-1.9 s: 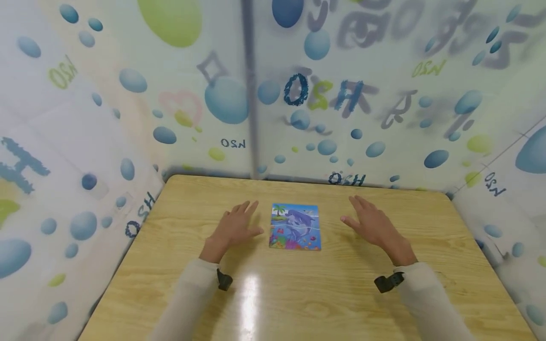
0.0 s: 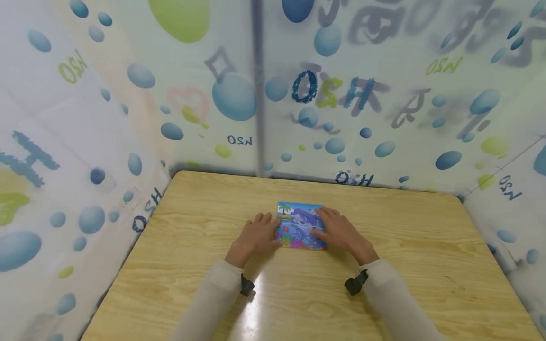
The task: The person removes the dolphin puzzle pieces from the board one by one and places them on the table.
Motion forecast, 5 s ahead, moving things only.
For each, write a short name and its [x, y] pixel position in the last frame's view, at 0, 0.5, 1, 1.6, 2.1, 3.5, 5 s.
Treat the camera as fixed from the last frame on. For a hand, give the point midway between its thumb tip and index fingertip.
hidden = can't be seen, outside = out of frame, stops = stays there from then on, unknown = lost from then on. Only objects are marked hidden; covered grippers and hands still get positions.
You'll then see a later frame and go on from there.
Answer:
palm tree puzzle piece: [287, 210] [287, 210] [287, 210] [287, 210] [286, 210] [288, 208] [344, 212]
right hand: [309, 221] [295, 217] [289, 213] [283, 210] [284, 209] [288, 207] [344, 215]

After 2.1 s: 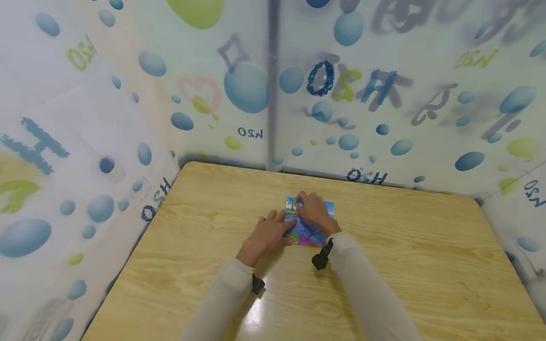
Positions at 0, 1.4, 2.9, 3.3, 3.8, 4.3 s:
palm tree puzzle piece: [295, 206] [298, 204] [355, 211] stops
right hand: [293, 205] [296, 203] [354, 213] [347, 205] [315, 208] [309, 209]

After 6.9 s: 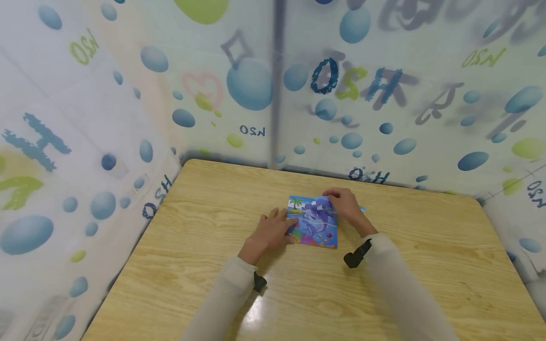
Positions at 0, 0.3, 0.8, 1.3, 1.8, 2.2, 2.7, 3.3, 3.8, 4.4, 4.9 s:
purple dolphin head puzzle piece: [322, 203] [344, 204] [379, 212] [377, 213] [375, 214] [376, 214] stops
blue sky corner puzzle piece: [327, 208] [327, 208] [327, 208] [327, 208] [327, 208] [327, 208] [327, 208] [327, 208] [327, 205] [362, 205] [391, 215]
right hand: [324, 195] [347, 196] [381, 206] [377, 210] [375, 212] [355, 205] [323, 210] [322, 210] [324, 205] [360, 203] [391, 211]

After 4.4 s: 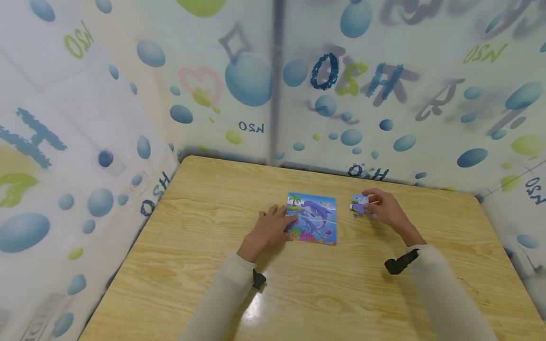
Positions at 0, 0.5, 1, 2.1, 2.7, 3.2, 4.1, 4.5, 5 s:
blue sky corner puzzle piece: [361, 202] [390, 211] [397, 217] stops
blue water puzzle piece: [297, 217] [297, 217] [297, 217] [297, 217] [297, 217] [297, 217] [297, 214] [316, 209] [352, 223]
right hand: [359, 199] [389, 208] [398, 215] [335, 209] [296, 215] [296, 216] [299, 208] [319, 205] [354, 220]

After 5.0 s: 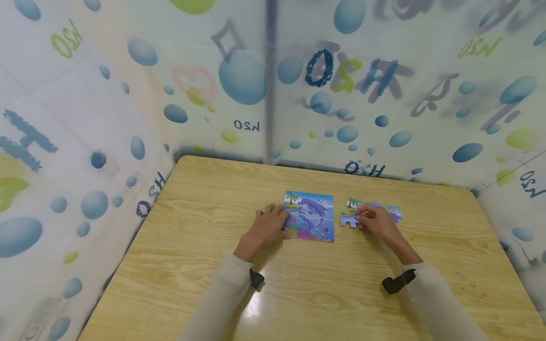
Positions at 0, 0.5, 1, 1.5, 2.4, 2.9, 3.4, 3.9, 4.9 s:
dolphin belly puzzle piece: [309, 216] [309, 216] [309, 216] [309, 216] [310, 215] [326, 213] [357, 219] [375, 226] [377, 226]
right hand: [351, 217] [355, 219] [341, 214] [303, 216] [307, 215] [324, 213] [356, 222] [373, 228] [323, 218]

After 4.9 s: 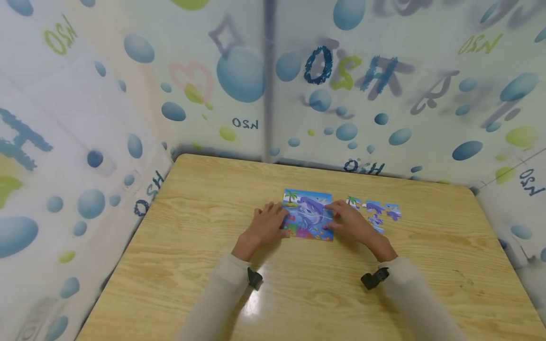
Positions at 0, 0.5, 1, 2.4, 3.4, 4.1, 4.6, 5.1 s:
dolphin tail puzzle piece: [323, 215] [323, 215] [323, 214] [331, 215] [396, 227] stops
right hand: [322, 216] [317, 218] [316, 215] [330, 209] [398, 223] [398, 226] [367, 212] [319, 216]

